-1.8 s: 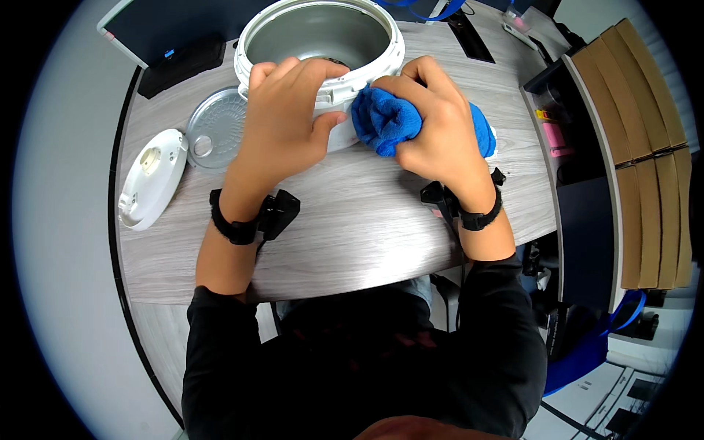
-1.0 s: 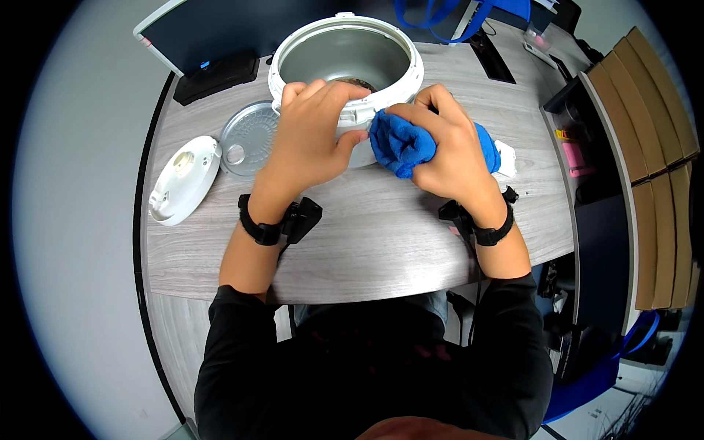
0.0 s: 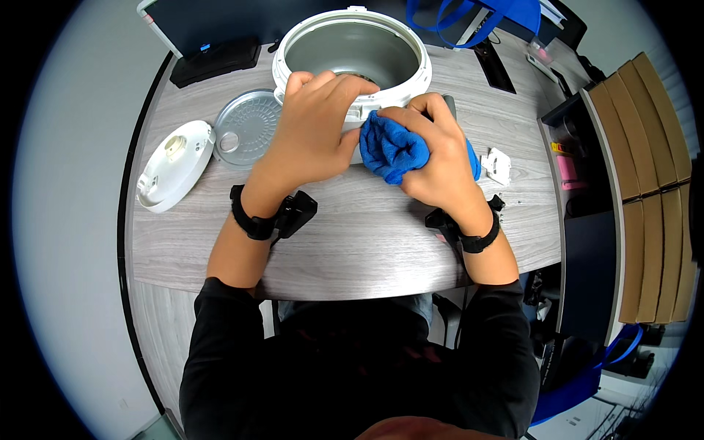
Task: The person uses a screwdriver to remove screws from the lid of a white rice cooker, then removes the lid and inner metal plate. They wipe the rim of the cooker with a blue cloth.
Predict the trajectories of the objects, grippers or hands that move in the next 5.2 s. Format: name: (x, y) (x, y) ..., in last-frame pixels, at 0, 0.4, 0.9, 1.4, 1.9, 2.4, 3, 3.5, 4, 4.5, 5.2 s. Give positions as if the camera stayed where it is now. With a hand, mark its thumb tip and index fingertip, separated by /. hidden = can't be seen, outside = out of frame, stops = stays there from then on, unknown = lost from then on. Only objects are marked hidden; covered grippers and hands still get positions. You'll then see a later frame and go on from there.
blue cloth: (394, 146) (395, 145) (411, 139) (417, 134) (419, 129) (419, 129) (418, 119) (417, 127) (406, 138) (440, 113) (441, 120)
left hand: (353, 127)/(375, 92) (354, 128)/(374, 94) (373, 127)/(378, 93) (375, 130)/(376, 94) (365, 127)/(369, 96) (369, 126)/(381, 90) (371, 122)/(378, 89) (363, 128)/(369, 98) stops
right hand: (401, 158)/(383, 120) (405, 158)/(380, 120) (419, 149)/(400, 113) (425, 144)/(405, 108) (422, 139)/(408, 102) (428, 141)/(412, 101) (425, 131)/(408, 92) (424, 141)/(405, 102) (417, 148)/(395, 110) (428, 124)/(425, 86) (440, 132)/(426, 94)

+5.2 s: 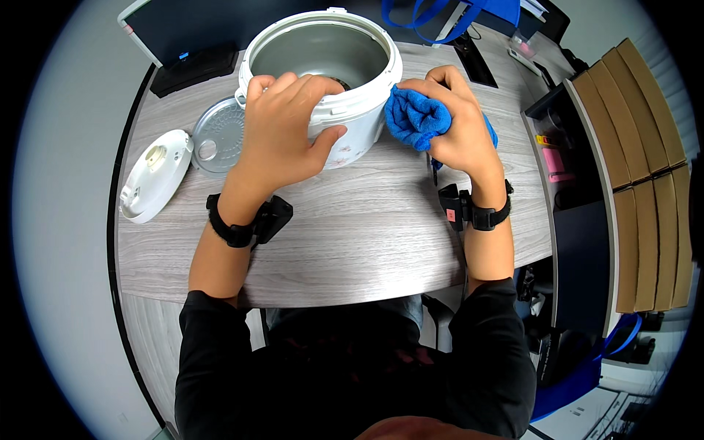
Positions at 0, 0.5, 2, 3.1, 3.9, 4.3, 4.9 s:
blue cloth: (417, 117) (408, 126) (390, 142) (404, 130) (406, 127) (391, 137) (376, 149)
left hand: (337, 129)/(339, 98) (333, 129)/(341, 96) (347, 138)/(342, 98) (346, 137)/(342, 97) (345, 137)/(343, 98) (331, 135)/(341, 97) (332, 133)/(342, 98)
right hand: (417, 129)/(400, 90) (414, 136)/(391, 97) (400, 151)/(373, 114) (409, 140)/(385, 102) (410, 137)/(388, 99) (394, 145)/(374, 107) (386, 156)/(356, 122)

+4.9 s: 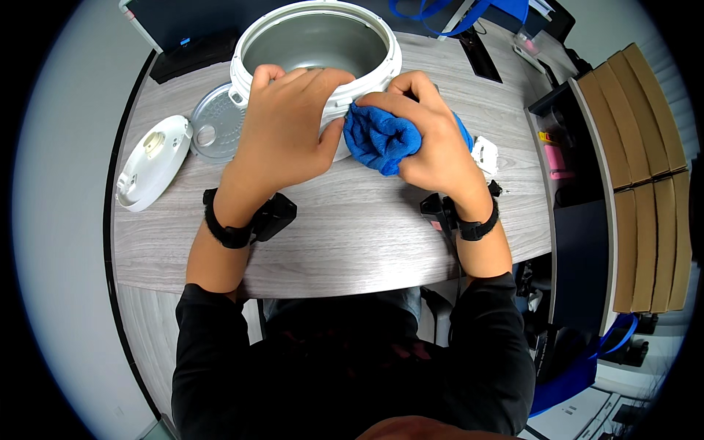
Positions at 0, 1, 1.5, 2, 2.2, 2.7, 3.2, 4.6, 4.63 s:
blue cloth: (382, 137) (386, 134) (429, 107) (406, 126) (416, 114) (411, 120) (420, 107) (416, 122) (413, 125)
left hand: (338, 119)/(350, 84) (338, 124)/(347, 94) (329, 118)/(324, 98) (350, 118)/(349, 91) (343, 117)/(340, 96) (338, 120)/(337, 98) (352, 123)/(333, 103) (337, 131)/(326, 105) (336, 130)/(326, 105)
right hand: (391, 145)/(363, 109) (387, 144)/(364, 102) (424, 120)/(409, 77) (408, 136)/(386, 96) (414, 125)/(396, 85) (407, 131)/(392, 90) (409, 120)/(400, 78) (417, 137)/(394, 93) (413, 140)/(390, 96)

